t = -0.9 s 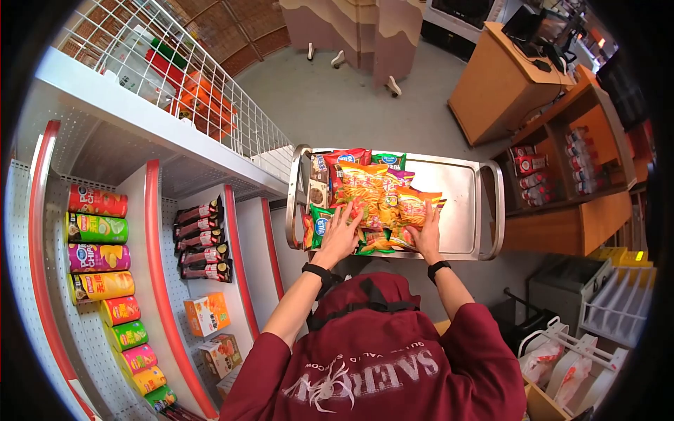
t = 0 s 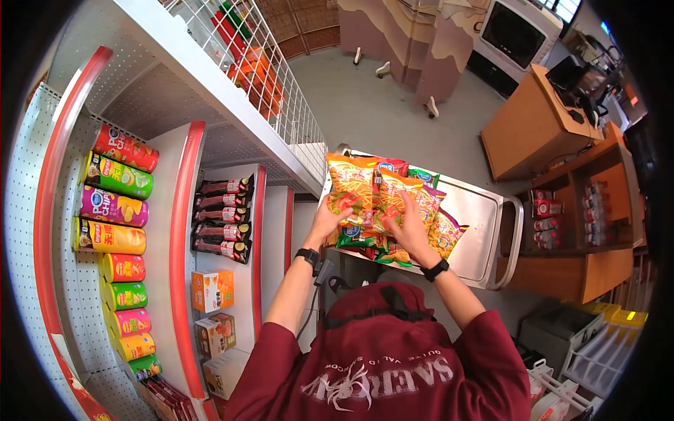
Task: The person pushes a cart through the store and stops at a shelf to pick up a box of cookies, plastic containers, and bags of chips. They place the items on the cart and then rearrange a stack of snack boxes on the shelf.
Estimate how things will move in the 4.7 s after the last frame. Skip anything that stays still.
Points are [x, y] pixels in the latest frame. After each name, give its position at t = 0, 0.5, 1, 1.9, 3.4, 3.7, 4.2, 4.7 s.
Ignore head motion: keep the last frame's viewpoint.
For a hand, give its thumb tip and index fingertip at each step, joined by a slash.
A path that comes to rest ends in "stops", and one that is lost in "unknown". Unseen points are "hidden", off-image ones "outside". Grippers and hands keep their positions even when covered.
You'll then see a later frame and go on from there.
left hand: [352, 210]/[338, 193] [352, 196]/[337, 183] [349, 197]/[333, 180] [305, 297]/[288, 292] outside outside outside outside
right hand: [389, 219]/[405, 191] [433, 253]/[446, 238] [438, 258]/[450, 246] [345, 244]/[341, 238] [190, 377]/[179, 375] stops

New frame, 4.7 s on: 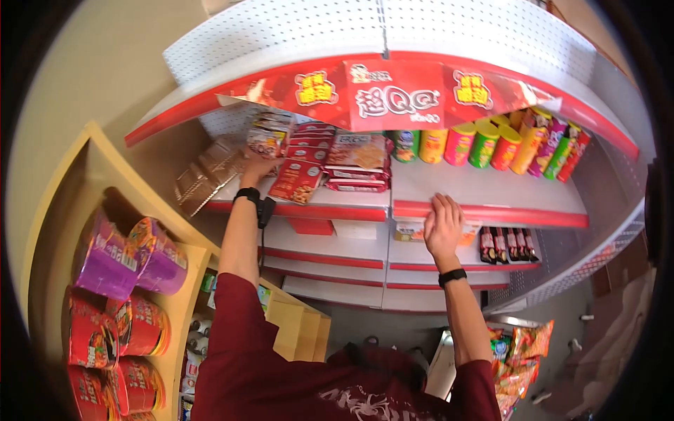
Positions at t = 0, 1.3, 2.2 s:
left hand: [286, 159]/[245, 145] [360, 194]/[358, 180] [345, 188]/[338, 176]
right hand: [433, 212]/[437, 198] [441, 311]/[445, 299] [415, 202]/[422, 190]

